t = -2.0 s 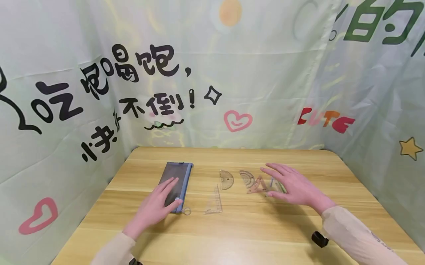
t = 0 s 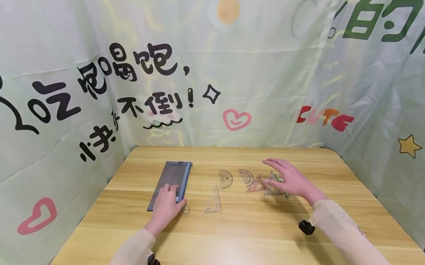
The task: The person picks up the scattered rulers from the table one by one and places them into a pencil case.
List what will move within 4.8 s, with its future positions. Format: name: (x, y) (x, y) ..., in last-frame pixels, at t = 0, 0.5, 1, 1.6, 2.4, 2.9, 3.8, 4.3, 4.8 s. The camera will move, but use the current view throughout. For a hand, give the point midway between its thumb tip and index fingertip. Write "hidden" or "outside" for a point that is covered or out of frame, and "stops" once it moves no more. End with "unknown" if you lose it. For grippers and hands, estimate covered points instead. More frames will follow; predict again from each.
left hand: (185, 196) (181, 195) (177, 197) (173, 201) (166, 201) stops
right hand: (268, 172) (270, 173) (271, 175) (271, 175) (275, 173) (283, 173) (289, 181) (290, 185) (291, 187)

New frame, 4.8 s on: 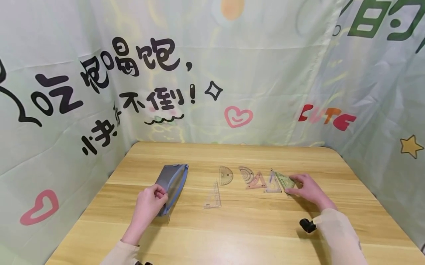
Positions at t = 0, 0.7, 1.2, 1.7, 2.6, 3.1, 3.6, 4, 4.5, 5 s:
green triangle ruler: (286, 182) (286, 181) (287, 182) (287, 181) (282, 179) (267, 176) (248, 173) (239, 171) (223, 173) (209, 178)
left hand: (168, 197) (168, 196) (169, 192) (168, 192) (171, 192) (171, 191) (172, 190) (172, 190) stops
right hand: (291, 185) (293, 185) (293, 184) (295, 182) (293, 175) (278, 171) (259, 167) (249, 166) (233, 169) (219, 173)

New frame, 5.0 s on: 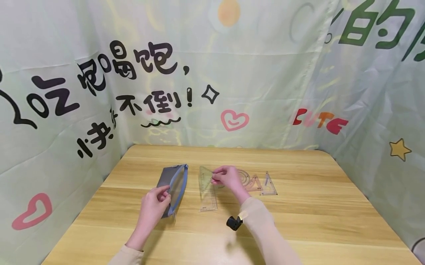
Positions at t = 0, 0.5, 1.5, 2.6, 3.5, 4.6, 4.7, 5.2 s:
green triangle ruler: (206, 180) (196, 182) (188, 183) (185, 185) hidden hidden hidden hidden
right hand: (216, 176) (207, 177) (198, 180) (193, 181) (206, 173) (245, 165) (249, 165) (263, 168)

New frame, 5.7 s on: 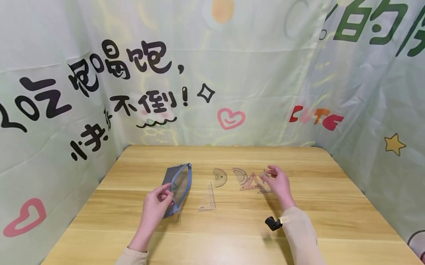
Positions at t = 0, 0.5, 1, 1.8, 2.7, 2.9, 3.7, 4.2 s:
right hand: (269, 171) (271, 179) (271, 183) (272, 187) (273, 188) (271, 188) (274, 186) (274, 182)

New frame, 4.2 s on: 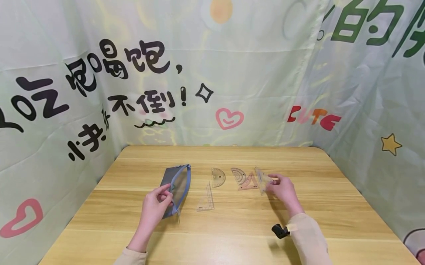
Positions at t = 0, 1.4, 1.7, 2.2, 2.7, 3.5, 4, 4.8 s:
clear blue-edged triangle ruler: (263, 181) (235, 178) (228, 178) (215, 179) (205, 181) (193, 183) (188, 184) (185, 187)
right hand: (272, 182) (243, 178) (237, 179) (224, 179) (213, 180) (202, 181) (196, 181) (189, 185)

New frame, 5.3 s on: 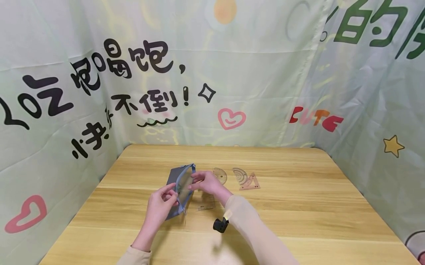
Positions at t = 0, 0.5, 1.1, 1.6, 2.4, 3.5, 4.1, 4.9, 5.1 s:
right hand: (192, 183) (194, 181) (201, 175) (211, 171) (227, 171) (251, 174) (254, 177) (254, 180) (254, 181)

